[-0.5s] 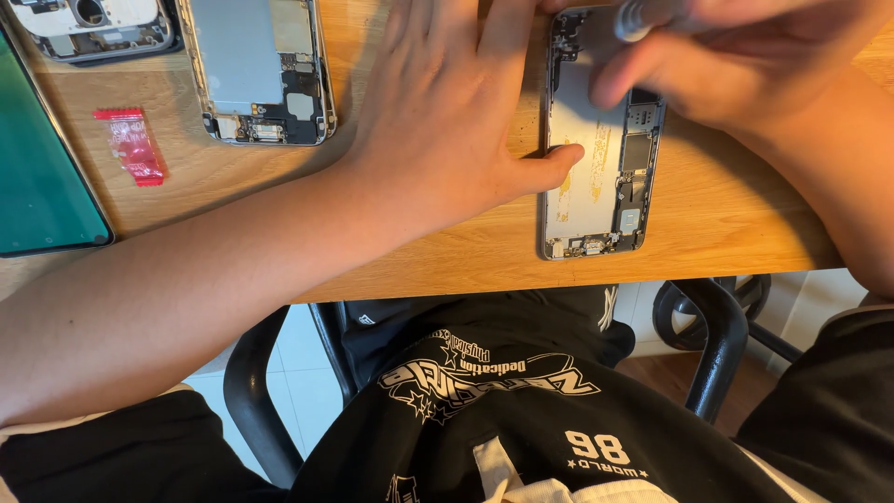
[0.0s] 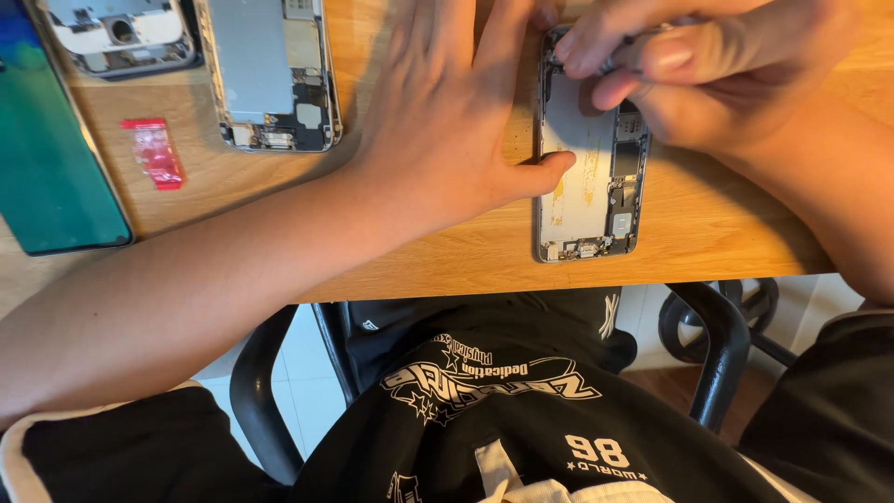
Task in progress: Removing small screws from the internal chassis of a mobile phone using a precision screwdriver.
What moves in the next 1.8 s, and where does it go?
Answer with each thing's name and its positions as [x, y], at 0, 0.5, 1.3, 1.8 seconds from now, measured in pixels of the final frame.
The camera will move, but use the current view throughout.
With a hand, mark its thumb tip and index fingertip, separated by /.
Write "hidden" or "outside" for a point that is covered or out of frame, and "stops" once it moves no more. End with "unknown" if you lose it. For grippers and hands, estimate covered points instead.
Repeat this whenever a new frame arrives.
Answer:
gray precision screwdriver: [626, 56] outside outside [674, 122]
left hand: [568, 158]/[524, 21] [577, 175]/[566, 33] [47, 261]/outside [499, 302]/[477, 227]
right hand: [613, 87]/[640, 48] outside outside [693, 149]/[653, 141]

